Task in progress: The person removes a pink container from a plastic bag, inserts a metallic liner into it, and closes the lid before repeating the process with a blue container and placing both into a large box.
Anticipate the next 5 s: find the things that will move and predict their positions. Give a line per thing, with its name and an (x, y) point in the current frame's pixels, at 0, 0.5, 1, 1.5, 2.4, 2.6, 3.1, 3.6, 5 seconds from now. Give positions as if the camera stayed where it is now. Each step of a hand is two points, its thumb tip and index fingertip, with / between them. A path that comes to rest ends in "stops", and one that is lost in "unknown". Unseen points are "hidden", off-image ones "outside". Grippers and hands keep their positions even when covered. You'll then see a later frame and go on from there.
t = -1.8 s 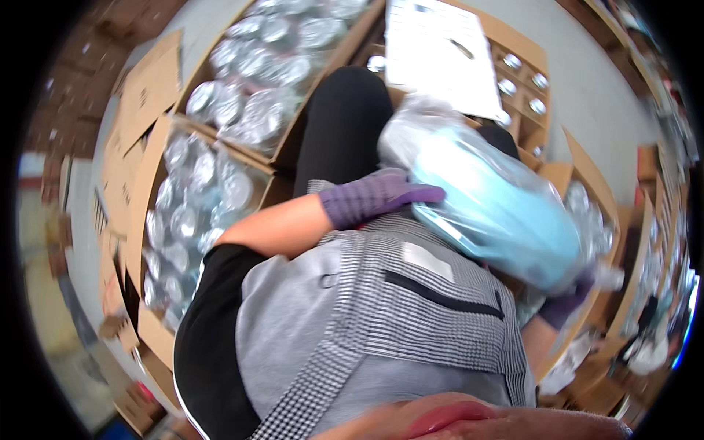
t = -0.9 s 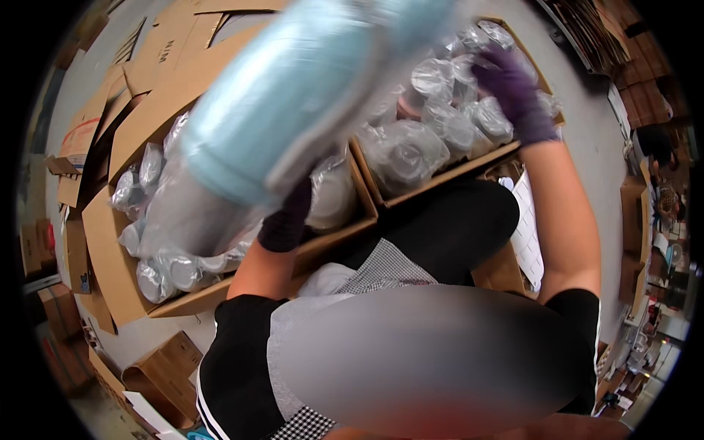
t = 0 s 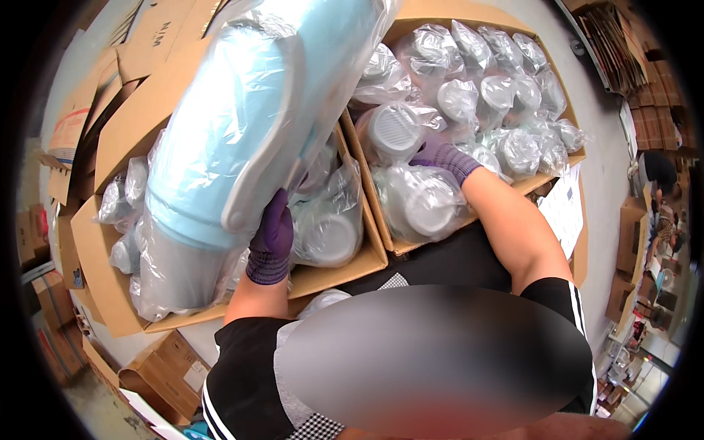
light blue thermos in plastic bag: (248, 143) (249, 131) (247, 124) (322, 108) (410, 100) (408, 98) (386, 109) (368, 107) hidden
pink thermos shell in plastic bag: (393, 132) (396, 118) (467, 109) (599, 242) (567, 269) (571, 270) (568, 274) (562, 295) outside
left hand: (282, 198)/(273, 167) (279, 186)/(266, 152) (276, 183)/(273, 165) (276, 125)/(277, 99) (434, 58)/(411, 45) (427, 61)/(401, 52) (350, 134)/(342, 118) (335, 123)/(325, 105) (530, 359)/(555, 316)
right hand: (400, 159)/(401, 139) (403, 145)/(410, 138) (522, 126)/(507, 108) (602, 342)/(611, 313) (571, 326)/(575, 304) (575, 322)/(578, 300) (563, 342)/(569, 321) (544, 365)/(552, 345) (530, 373)/(565, 384)

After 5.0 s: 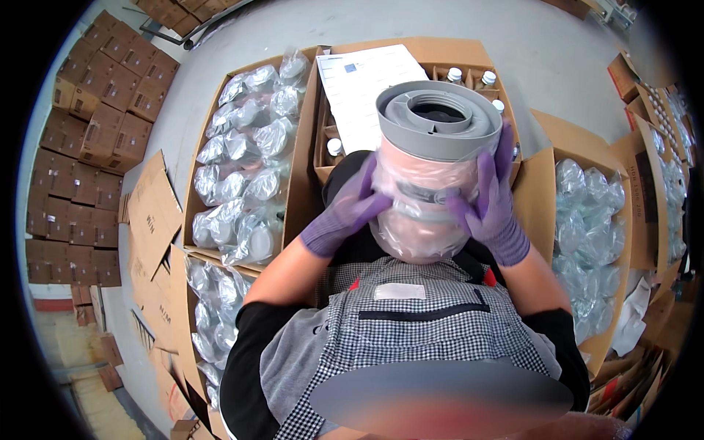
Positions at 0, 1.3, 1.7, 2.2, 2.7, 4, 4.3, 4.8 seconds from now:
pink thermos shell in plastic bag: (427, 192) (426, 174) (446, 184) (426, 176) (421, 165) (429, 164) stops
round gray thermos cap: (438, 119) (429, 103) (447, 96) (432, 106) (431, 92) (406, 63) (430, 65) (425, 57)
black Quality sticker: (424, 195) (407, 192) (417, 184) (428, 174) (417, 170) (422, 213) stops
left hand: (395, 202)/(389, 140) (417, 132)/(429, 90) (435, 196)/(450, 133) (422, 131)/(417, 119) (442, 126)/(435, 81) (397, 54)/(422, 55) (437, 90)/(426, 46) (428, 76)/(418, 44)
right hand: (451, 195)/(493, 136) (479, 155)/(435, 99) (472, 103)/(451, 71) (468, 115)/(447, 103) (410, 59)/(404, 88) (415, 77)/(427, 46) (419, 82)/(413, 64) (423, 65)/(410, 63)

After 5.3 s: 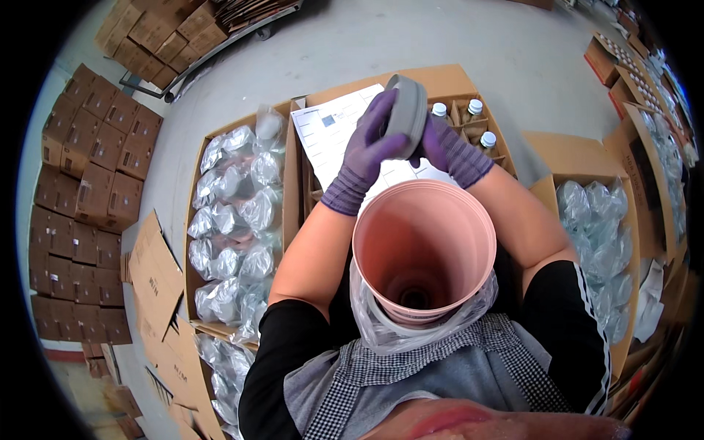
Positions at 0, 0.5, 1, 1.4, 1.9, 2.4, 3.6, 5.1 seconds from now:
pink thermos shell in plastic bag: (422, 258) (422, 258) (409, 267) (427, 268) (427, 268) (427, 268) (425, 290) (424, 294)
round gray thermos cap: (404, 115) (403, 107) (388, 163) (388, 163) (388, 163) hidden hidden (411, 227)
shiny metallic liner: (485, 143) (485, 143) (485, 143) (486, 135) (415, 150) (432, 219) (424, 244) hidden
left hand: (401, 135)/(408, 99) (422, 153)/(405, 93) (378, 184)/(418, 190) (382, 109)/(414, 114) (325, 7)/(399, 5) (425, 272)/(359, 156) (395, 304)/(451, 193) (381, 311)/(411, 207)
right hand: (391, 121)/(387, 104) (415, 101)/(392, 103) (414, 135)/(418, 120) (488, 132)/(497, 117) (490, 209)/(450, 208) (457, 247)/(444, 156) (479, 262)/(483, 210) (497, 183)/(445, 180)

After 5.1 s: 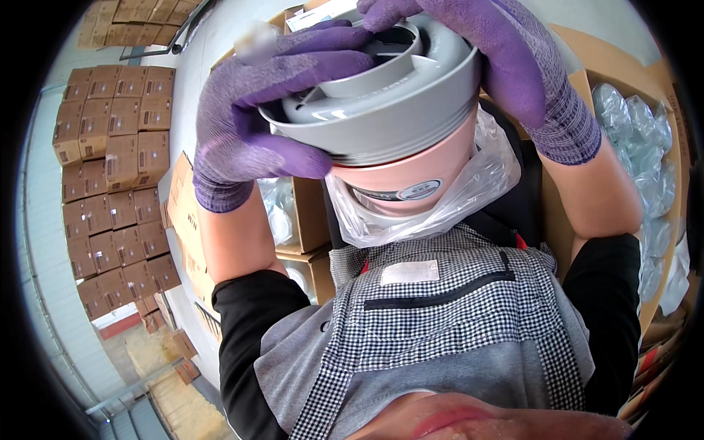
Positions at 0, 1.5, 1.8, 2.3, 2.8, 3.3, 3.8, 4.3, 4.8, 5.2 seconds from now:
pink thermos shell in plastic bag: (412, 176) (412, 124) (397, 146) (406, 131) (416, 132) (407, 139) (430, 167) (473, 182) (448, 179) (467, 166)
round gray thermos cap: (374, 88) (395, 45) (365, 59) (386, 43) (404, 32) (388, 45) (426, 85) (453, 160) (416, 141) (508, 92)
small metal blade: hidden hidden hidden hidden hidden hidden hidden (357, 42) (357, 42) (389, 23)
black Quality sticker: (398, 191) (399, 129) (370, 153) (389, 137) (383, 117) (390, 139) (399, 188) (453, 241) (421, 231) (452, 218)
left hand: (325, 185)/(353, 57) (286, 14)/(319, 5) (265, 36)/(323, 25) (267, 19)/(348, 0) (331, 8)/(375, 8) (307, 38)/(336, 25) (312, 76)/(373, 64) (464, 72)/(506, 78) (421, 64)/(459, 60) (438, 63)/(471, 59)
right hand: outside/(381, 14) outside outside/(380, 9) outside outside/(390, 1) outside (462, 57)/(430, 50) (510, 180)/(436, 129) (429, 135)/(431, 100) (391, 29)/(395, 11)

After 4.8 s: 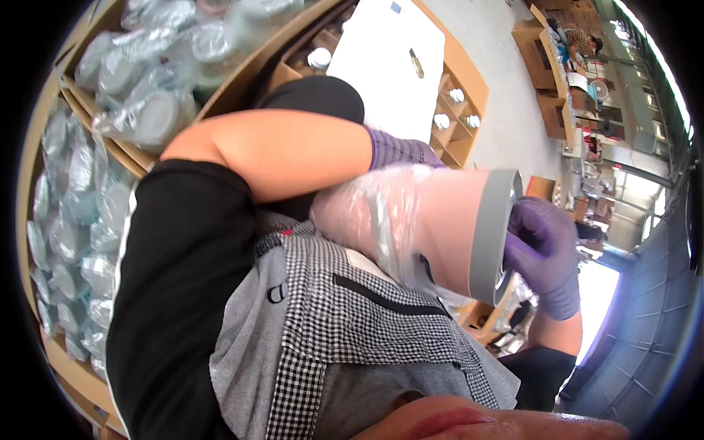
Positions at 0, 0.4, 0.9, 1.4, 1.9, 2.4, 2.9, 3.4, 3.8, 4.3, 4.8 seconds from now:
pink thermos shell in plastic bag: (412, 229) (398, 223) (391, 235) (385, 153) (386, 155) (392, 162) (402, 182) (412, 164) (417, 199) (406, 190) (397, 187)
round gray thermos cap: (496, 234) (485, 225) (500, 201) (492, 132) (493, 133) (494, 131) (503, 147) (498, 123) (507, 182) (519, 182) (514, 168)
small metal blade: (417, 63) (416, 63) (427, 87) (441, 123) (460, 181) hidden hidden hidden hidden (482, 221) (492, 235)
black Quality sticker: (427, 269) (416, 263) (441, 226) (470, 178) (456, 168) (506, 232) (440, 190) hidden hidden hidden hidden
blue and white barcode sticker: hidden hidden hidden hidden hidden hidden hidden hidden (472, 176) (519, 241) (484, 203)
left hand: (479, 167)/(484, 182) (479, 173)/(483, 184) (497, 259)/(546, 190) (517, 150)/(505, 133) (516, 151)/(507, 133) (521, 157)/(512, 139) (531, 183)/(526, 156) (511, 51)/(516, 83) (546, 231)/(556, 179) (552, 232)/(564, 199) (540, 214)/(545, 177)
right hand: (508, 242)/(509, 222) (410, 66)/(425, 61) (514, 163)/(515, 148) (469, 245)/(464, 236) (464, 198)/(465, 188) (532, 246)/(522, 223) (448, 187)/(462, 184) (547, 197)/(540, 165) (552, 182)/(540, 172) (498, 221)/(503, 210) (483, 210)/(486, 212)

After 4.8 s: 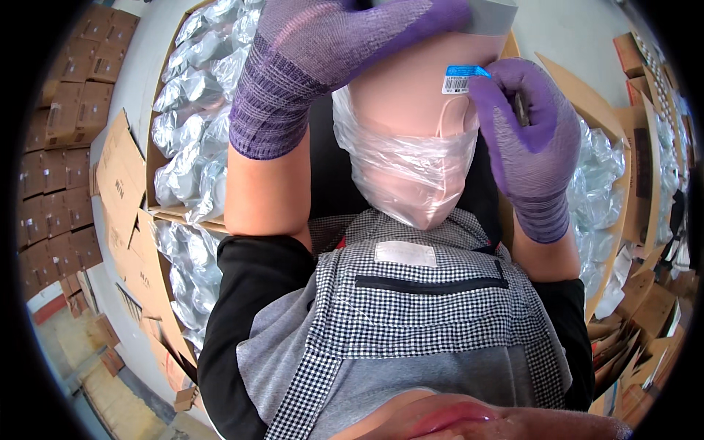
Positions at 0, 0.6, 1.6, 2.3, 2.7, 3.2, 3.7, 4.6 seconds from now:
pink thermos shell in plastic bag: (416, 126) (424, 128) (396, 108) (426, 90) stops
round gray thermos cap: (468, 15) (468, 3) (414, 2) outside stops
small metal blade: (519, 108) (545, 91) hidden hidden hidden hidden hidden hidden
white label backing sheet: (365, 40) (365, 40) (365, 40) (375, 17) outside outside outside outside
blue and white barcode sticker: (464, 79) (480, 86) hidden hidden hidden hidden hidden hidden
left hand: (486, 30)/outside (480, 22)/outside outside outside/(303, 9) outside outside outside outside
right hand: (466, 88)/(481, 87) (506, 95)/(497, 90) (471, 33)/(481, 30) (443, 25)/(447, 16) outside outside outside outside

